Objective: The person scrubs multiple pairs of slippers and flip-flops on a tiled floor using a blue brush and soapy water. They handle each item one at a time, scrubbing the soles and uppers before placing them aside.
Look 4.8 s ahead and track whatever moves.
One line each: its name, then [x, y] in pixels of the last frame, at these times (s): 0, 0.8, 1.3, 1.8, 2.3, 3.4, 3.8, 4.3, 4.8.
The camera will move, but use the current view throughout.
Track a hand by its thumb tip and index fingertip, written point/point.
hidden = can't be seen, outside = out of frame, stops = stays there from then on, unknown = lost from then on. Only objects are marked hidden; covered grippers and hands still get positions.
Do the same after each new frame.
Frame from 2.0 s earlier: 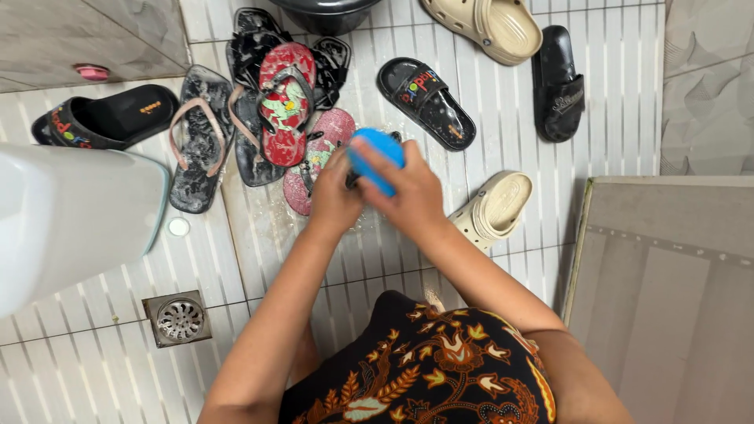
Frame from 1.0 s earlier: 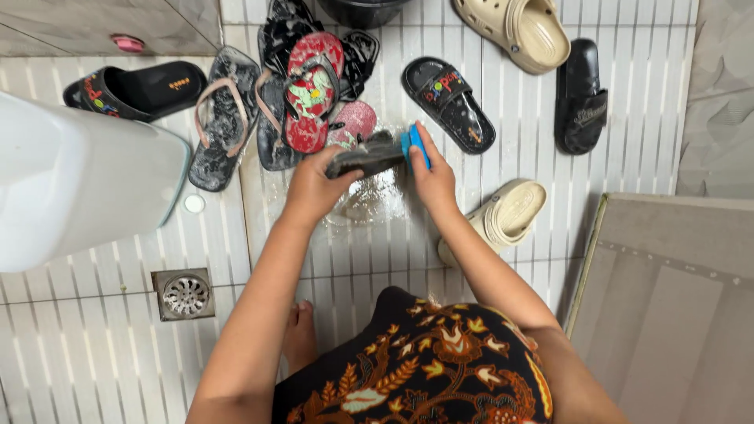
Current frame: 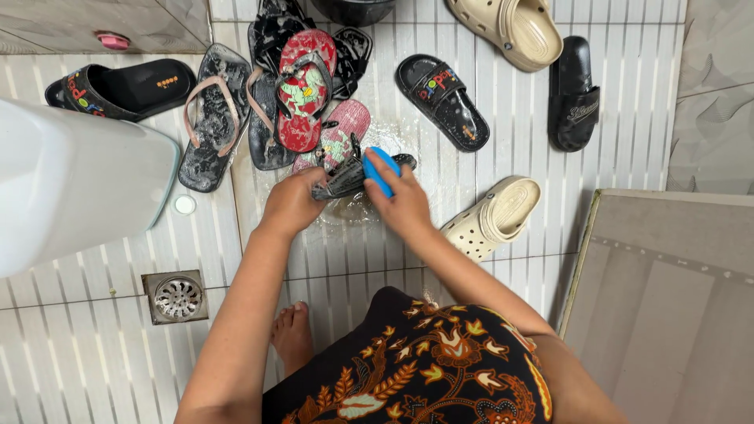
blue scrub brush: [379, 172] [426, 160] [434, 142] [427, 139] [407, 154] [422, 153] [425, 155] [406, 161] [368, 169]
black slide sandal with pale lettering: [357, 178] [369, 197] [400, 170] [396, 168] [376, 167] [366, 158] [367, 166] [357, 165] [371, 169]
left hand: [328, 200]/[325, 185] [379, 203]/[390, 181] [410, 180]/[401, 153] [402, 169]/[392, 132] [370, 163]/[348, 130] [337, 167]/[330, 156] [334, 177]/[326, 166] [322, 176]/[319, 171] [333, 182]/[327, 170]
right hand: [376, 180]/[379, 149] [423, 159]/[426, 134] [423, 153]/[431, 114] [421, 148]/[435, 110] [397, 166]/[410, 131] [410, 159]/[423, 130] [412, 157]/[429, 130] [394, 167]/[411, 138] [357, 192]/[362, 152]

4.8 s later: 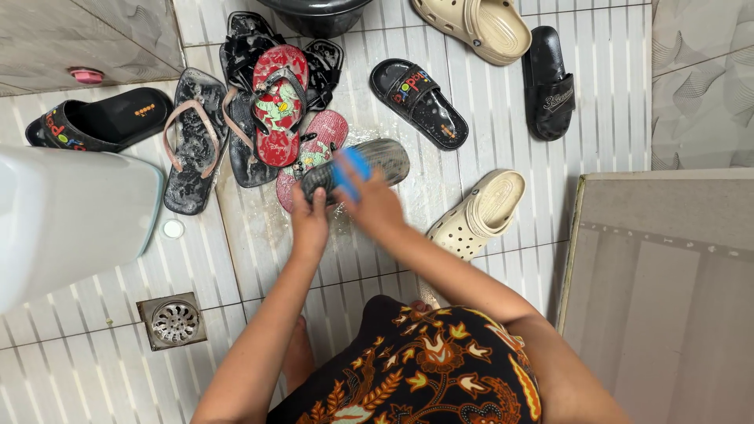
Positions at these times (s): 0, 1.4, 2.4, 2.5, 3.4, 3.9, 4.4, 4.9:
blue scrub brush: [350, 173] [527, 78] [456, 124] [443, 112] [440, 108] [416, 183] [417, 187] [425, 200]
black slide sandal with pale lettering: [355, 172] [356, 121] [338, 102] stops
black slide sandal with pale lettering: [548, 84] [539, 70] [375, 174] [376, 175] [378, 191] [382, 187] [389, 191] [390, 198]
cream clog: [476, 217] [476, 217] [476, 217] [476, 217] [476, 217] [476, 217] [497, 214] [501, 216]
left hand: [317, 188]/[310, 177] [347, 177]/[359, 152] [358, 208]/[356, 192] [364, 212]/[354, 198] [383, 207]/[348, 175] [384, 199]/[352, 184] [372, 205]/[374, 212] [368, 203]/[370, 202]
right hand: [341, 196]/[343, 156] [519, 94]/[545, 75] [449, 134]/[471, 110] [442, 129]/[456, 95] [431, 128]/[439, 98] [405, 201]/[407, 167] [403, 204]/[410, 173] [412, 219]/[412, 191]

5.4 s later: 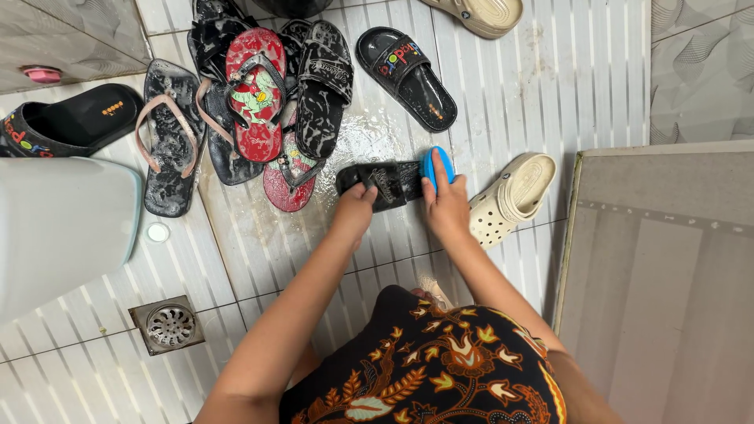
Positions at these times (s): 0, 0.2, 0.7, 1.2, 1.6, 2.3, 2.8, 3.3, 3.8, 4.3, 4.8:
blue scrub brush: [437, 170] [400, 188] [420, 191] [419, 171] [427, 160] [381, 219] [379, 219] [384, 188] [386, 174] [420, 179] [420, 181]
black slide sandal with pale lettering: [391, 184] [410, 176] [391, 182] [403, 173] [402, 183] [359, 193] [357, 207] [363, 201] [381, 179] [365, 183] [374, 193]
left hand: [374, 190]/[378, 191] [375, 184]/[385, 181] [365, 190]/[369, 188] [387, 191]/[388, 173] [386, 198]/[392, 181] [349, 154]/[357, 167] [347, 157]/[360, 172] [339, 161]/[353, 175] [364, 179]/[363, 180] [346, 187]/[324, 185] [369, 208]/[365, 185]
right hand: [425, 181]/[435, 151] [392, 212]/[386, 183] [406, 210]/[412, 181] [407, 190]/[412, 155] [415, 173]/[418, 138] [371, 242]/[364, 213] [370, 240]/[364, 211] [374, 205]/[373, 171] [375, 197]/[378, 161] [404, 195]/[410, 162] [410, 194]/[416, 164]

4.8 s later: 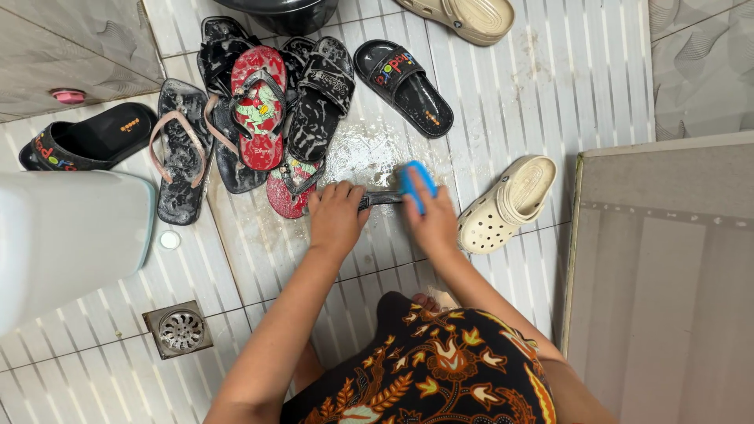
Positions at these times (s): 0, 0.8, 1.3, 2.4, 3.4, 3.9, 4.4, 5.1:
blue scrub brush: [416, 186] [411, 180] [420, 161] [371, 163] [358, 183] [355, 195] [388, 168] [394, 154]
black slide sandal with pale lettering: [371, 199] [361, 213] [382, 191] [344, 175] [328, 189] [347, 195] [354, 191] [367, 196]
left hand: [367, 213]/[363, 191] [384, 203]/[383, 187] [389, 193]/[385, 169] [330, 180]/[326, 158] [306, 204]/[304, 182] [338, 218]/[339, 181] [339, 218]/[338, 177] [353, 212]/[351, 174]
right hand: [407, 199]/[411, 169] [399, 197]/[406, 163] [425, 169]/[428, 139] [367, 183]/[375, 140] [353, 210]/[349, 176] [351, 223]/[347, 190] [395, 165]/[387, 144] [386, 171]/[391, 132]

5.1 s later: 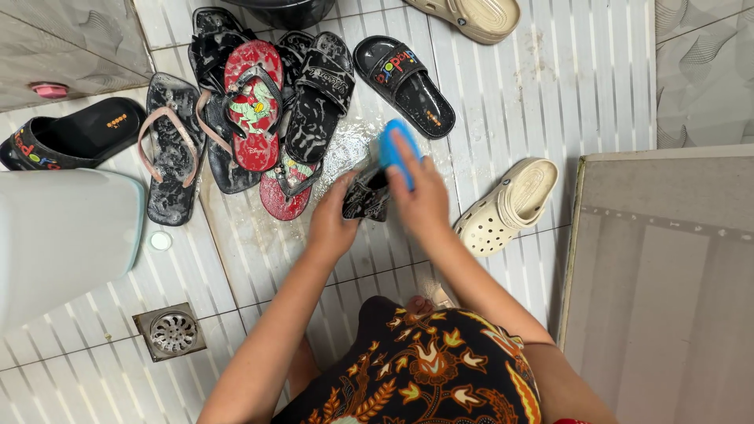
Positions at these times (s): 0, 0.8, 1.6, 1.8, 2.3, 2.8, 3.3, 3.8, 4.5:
blue scrub brush: [399, 153] [393, 181] [398, 174] [382, 178] [413, 160] [427, 175] [429, 159] [389, 178] [370, 207]
black slide sandal with pale lettering: [369, 194] [360, 195] [368, 199] [375, 211] [370, 212] [364, 219] [373, 195] [364, 193] [362, 189]
left hand: [354, 211]/[353, 172] [355, 196]/[345, 146] [361, 208]/[352, 160] [366, 213]/[359, 167] [363, 215]/[354, 171] [361, 210]/[362, 192] [353, 199]/[361, 186] [349, 207]/[344, 188] [339, 207]/[338, 195]
right hand: [391, 171]/[397, 131] [383, 209]/[382, 175] [389, 186]/[410, 144] [370, 194]/[387, 147] [401, 170]/[418, 125] [438, 165]/[419, 145] [428, 138]/[426, 143] [379, 182]/[396, 141] [368, 212]/[374, 180]

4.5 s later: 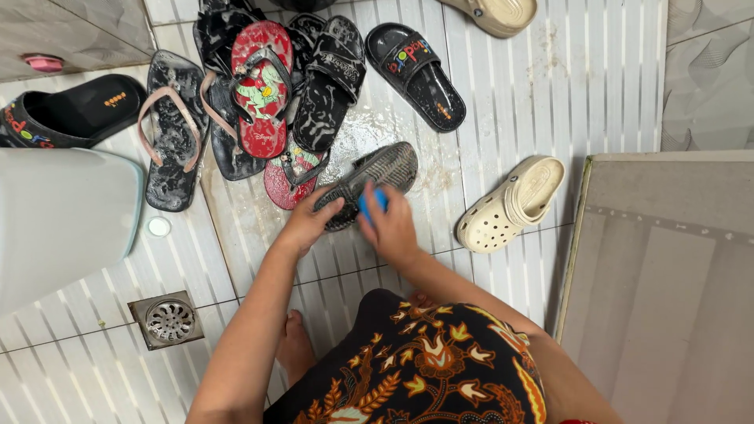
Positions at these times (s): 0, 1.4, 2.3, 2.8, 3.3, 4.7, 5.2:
blue scrub brush: [373, 204] [405, 183] [401, 165] [363, 156] [403, 155] [443, 97] [436, 115]
black slide sandal with pale lettering: [366, 185] [365, 219] [375, 157] [335, 159] [336, 168] [287, 83] [289, 95]
left hand: [343, 203]/[341, 190] [385, 200]/[375, 171] [382, 171]/[371, 141] [342, 176]/[328, 151] [307, 182]/[289, 167] [292, 161]/[301, 135] [182, 151]/[163, 126]
right hand: [372, 209]/[379, 176] [402, 190]/[405, 159] [393, 175]/[407, 144] [353, 171]/[357, 138] [390, 158]/[406, 129] [429, 112]/[443, 83] [432, 118]/[438, 101]

